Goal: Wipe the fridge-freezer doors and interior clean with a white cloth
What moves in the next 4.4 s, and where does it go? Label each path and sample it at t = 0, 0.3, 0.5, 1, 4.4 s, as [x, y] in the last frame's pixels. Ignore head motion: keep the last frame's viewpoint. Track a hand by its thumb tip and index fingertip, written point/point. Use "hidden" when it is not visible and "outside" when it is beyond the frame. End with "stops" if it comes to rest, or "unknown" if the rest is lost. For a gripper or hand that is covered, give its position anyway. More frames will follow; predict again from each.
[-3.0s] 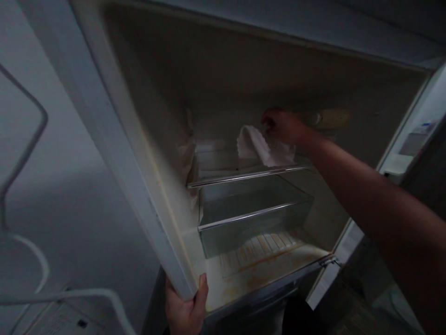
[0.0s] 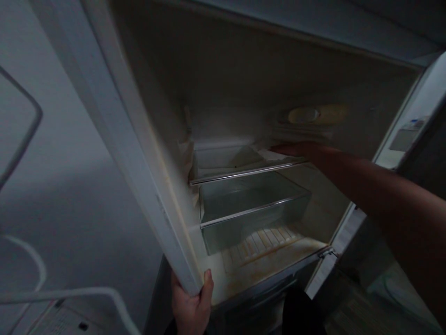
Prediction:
white cloth: hidden [240, 169] [212, 191] [275, 164] [283, 163]

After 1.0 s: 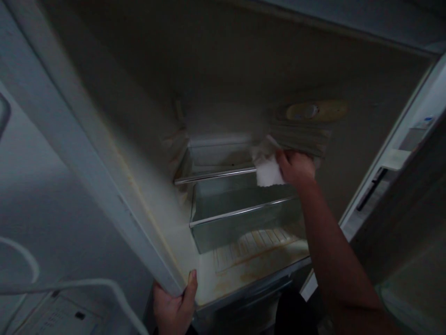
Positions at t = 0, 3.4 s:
white cloth: [270, 163] [279, 162]
right hand: [278, 152]/[278, 161] [288, 143]/[268, 148]

